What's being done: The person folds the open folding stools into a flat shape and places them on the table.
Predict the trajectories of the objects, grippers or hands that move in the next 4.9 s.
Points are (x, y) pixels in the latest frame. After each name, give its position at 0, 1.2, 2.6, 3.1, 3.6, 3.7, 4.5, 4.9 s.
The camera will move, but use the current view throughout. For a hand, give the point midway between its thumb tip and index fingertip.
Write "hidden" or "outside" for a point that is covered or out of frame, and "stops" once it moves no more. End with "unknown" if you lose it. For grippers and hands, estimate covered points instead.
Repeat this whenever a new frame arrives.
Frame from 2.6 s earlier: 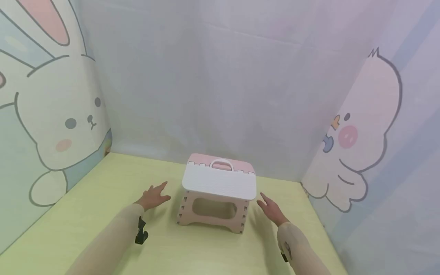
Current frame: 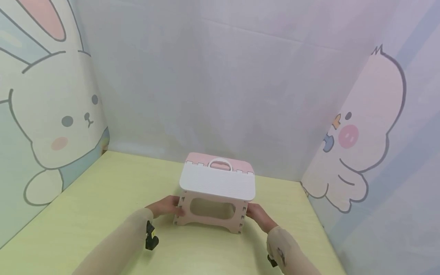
right hand: (241, 205) (235, 219) stops

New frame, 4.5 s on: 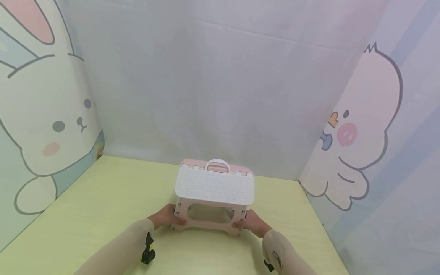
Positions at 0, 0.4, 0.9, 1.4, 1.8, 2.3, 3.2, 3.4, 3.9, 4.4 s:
left hand: (186, 219) (186, 220) (184, 220) (179, 222) (180, 224) stops

